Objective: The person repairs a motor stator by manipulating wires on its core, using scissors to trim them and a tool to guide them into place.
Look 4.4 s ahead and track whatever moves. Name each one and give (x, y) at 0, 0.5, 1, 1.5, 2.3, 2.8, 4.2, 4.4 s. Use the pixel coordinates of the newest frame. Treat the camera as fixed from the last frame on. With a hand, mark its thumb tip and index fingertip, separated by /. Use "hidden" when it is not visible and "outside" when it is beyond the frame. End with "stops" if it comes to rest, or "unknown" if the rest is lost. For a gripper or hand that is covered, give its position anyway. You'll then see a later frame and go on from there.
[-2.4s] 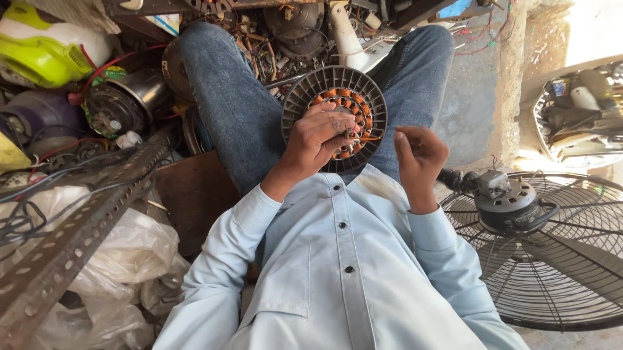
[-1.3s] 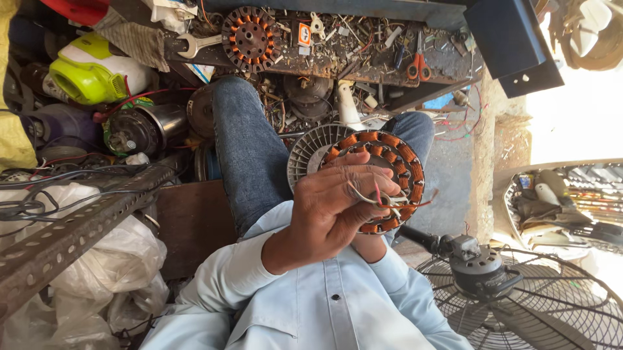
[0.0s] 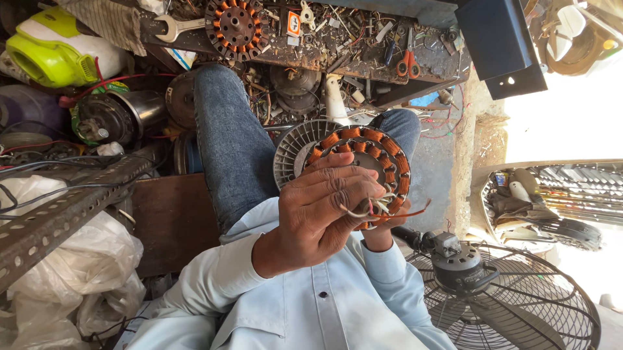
round motor stator with copper coils and lead wires: (357, 177) (349, 162) (332, 169) (329, 173) (328, 174) (332, 174) (335, 170) (337, 168)
blue-handled screwdriver: (387, 52) (387, 52) hidden hidden hidden hidden hidden (431, 135)
left hand: (376, 212)/(380, 189) (358, 172)/(365, 167) (322, 162)/(329, 155) (336, 205)/(321, 191) (336, 206)/(323, 188) (347, 210)/(314, 162) (328, 194)/(324, 190) (329, 193)/(327, 189)
right hand: (369, 181)/(358, 171) (355, 187)/(353, 180) (345, 198)/(340, 192) (326, 203)/(333, 193) stops

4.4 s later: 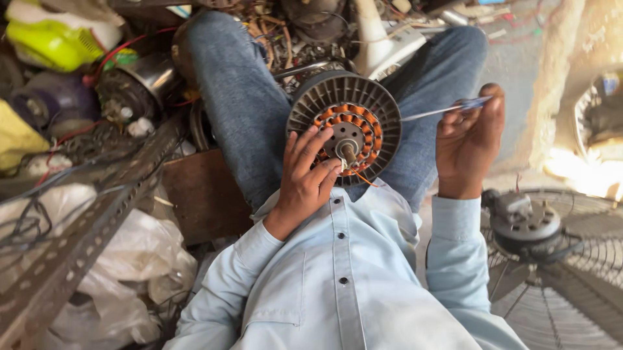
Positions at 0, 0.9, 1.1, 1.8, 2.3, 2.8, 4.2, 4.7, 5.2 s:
blue-handled screwdriver: (458, 107) (419, 155) (412, 149) (412, 150) (412, 150) (423, 162) (391, 215) outside outside
left hand: (340, 169)/(338, 164) (338, 168)/(337, 162) (340, 168)/(339, 164) (342, 166)/(341, 161) (344, 165)/(341, 166) (345, 166)/(344, 161) (347, 169)/(348, 167) (339, 172)/(349, 168) (356, 178)/(348, 146)
right hand: (508, 101)/(500, 86) (400, 151)/(407, 146) (402, 145)/(405, 143) (396, 145)/(398, 144) (396, 146)/(398, 145) (405, 157)/(406, 152) (366, 191)/(376, 194) outside outside

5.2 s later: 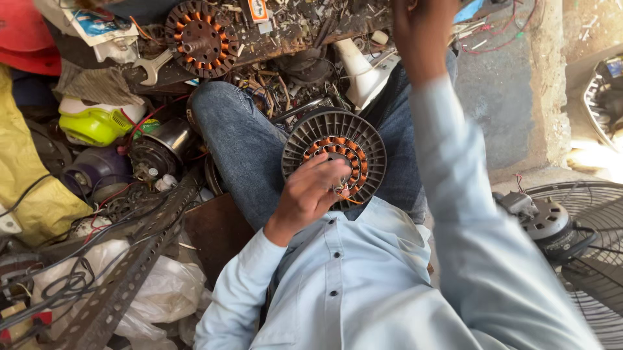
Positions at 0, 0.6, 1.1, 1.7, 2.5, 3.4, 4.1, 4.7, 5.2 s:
round motor stator with copper coils and lead wires: (335, 168) (340, 177) (314, 199) (350, 220) (389, 204) (357, 186) (328, 178) stops
left hand: (345, 195)/(333, 167) (363, 212)/(349, 203) (332, 233)/(302, 216) (313, 174)/(327, 165) (363, 183)/(400, 178) (325, 172)/(367, 171) (319, 180)/(323, 159) (324, 171)/(322, 159) (318, 166)/(316, 164)
right hand: (398, 5)/(407, 9) (328, 187)/(346, 168) (326, 198)/(330, 190) (364, 249)/(370, 249) (412, 192)/(416, 198) (377, 177)/(382, 184) (328, 162)/(335, 171) (326, 163)/(333, 168) (337, 155)/(338, 162)

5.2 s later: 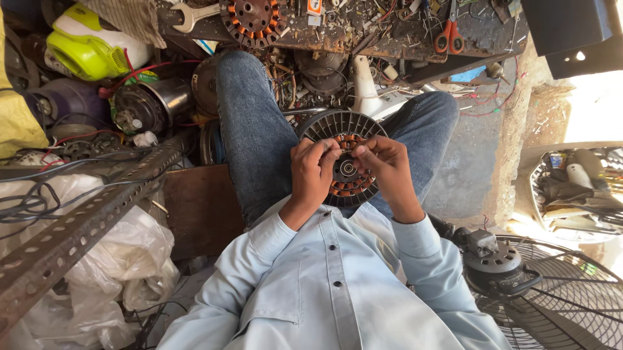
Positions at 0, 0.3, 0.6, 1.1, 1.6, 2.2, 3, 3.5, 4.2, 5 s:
round motor stator with copper coils and lead wires: (348, 165) (346, 167) (345, 168) (344, 170) (344, 168) (346, 167) (342, 164) (341, 153) (343, 157) (346, 159)
left hand: (341, 151)/(338, 149) (340, 149)/(338, 147) (339, 149)/(338, 146) (341, 155)/(339, 147) (335, 158)/(335, 150) (343, 160)/(341, 152) (334, 164)/(338, 163) (332, 159)/(333, 152) (332, 159)/(336, 157) (338, 165)/(339, 162)
right hand: (359, 147)/(357, 154) (360, 153)/(361, 146) (354, 160)/(352, 158) (352, 149)/(348, 146) (351, 159)/(347, 153) (351, 153)/(349, 153) (350, 145)/(367, 145) (353, 143)/(353, 121) (362, 156)/(345, 148) (363, 146)/(355, 148)

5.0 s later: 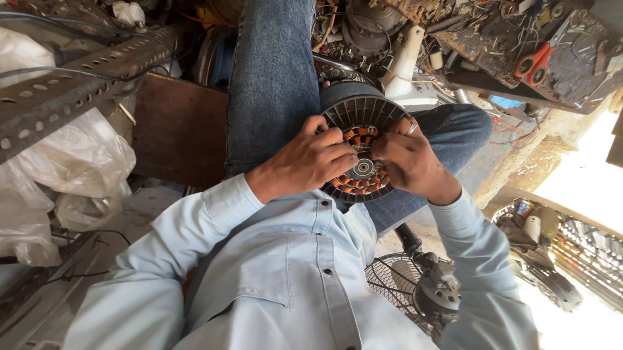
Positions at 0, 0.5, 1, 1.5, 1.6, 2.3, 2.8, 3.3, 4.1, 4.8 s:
round motor stator with copper coils and lead wires: (361, 161) (362, 162) (363, 162) (364, 162) (363, 162) (356, 161) (353, 164) (349, 165) (353, 164) (357, 154)
left hand: (350, 164)/(351, 160) (349, 170)/(353, 160) (344, 173)/(347, 168) (343, 168)/(339, 165) (342, 167)/(338, 163) (346, 168)/(347, 165) (347, 159)/(356, 156) (350, 155)/(359, 139) (354, 151)/(358, 133) (352, 135)/(371, 112)
right hand: (385, 155)/(376, 156) (387, 151)/(380, 159) (386, 152)/(381, 156) (380, 150)/(381, 157) (380, 149)/(382, 157) (387, 140)/(392, 140) (353, 155)/(360, 153) (353, 150)/(363, 143) (371, 141)/(383, 132) (372, 153)/(371, 148)

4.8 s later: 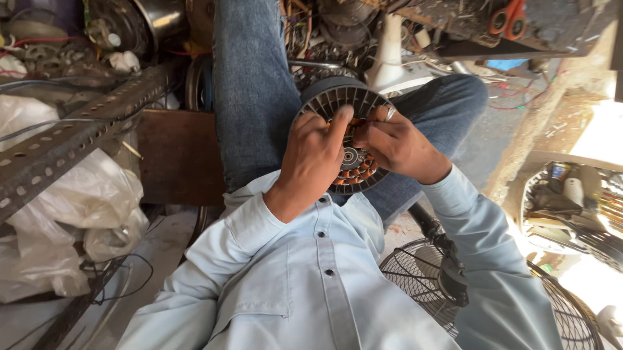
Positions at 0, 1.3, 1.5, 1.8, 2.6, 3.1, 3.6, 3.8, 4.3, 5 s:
left hand: (339, 135)/(350, 110) (344, 123)/(357, 112) (360, 117)/(364, 114) (339, 129)/(328, 112) (343, 138)/(346, 84) (338, 132)/(331, 79) (339, 136)/(334, 87) (346, 135)/(333, 86) (343, 137)/(334, 95) (340, 138)/(336, 95)
right hand: (364, 148)/(360, 143) (367, 160)/(367, 155) (372, 162)/(372, 158) (368, 162)/(369, 155) (381, 117)/(379, 118) (349, 128)/(349, 116) (369, 122)/(369, 116) (359, 146)/(354, 140) (364, 139)/(361, 138) (369, 124)/(357, 109)

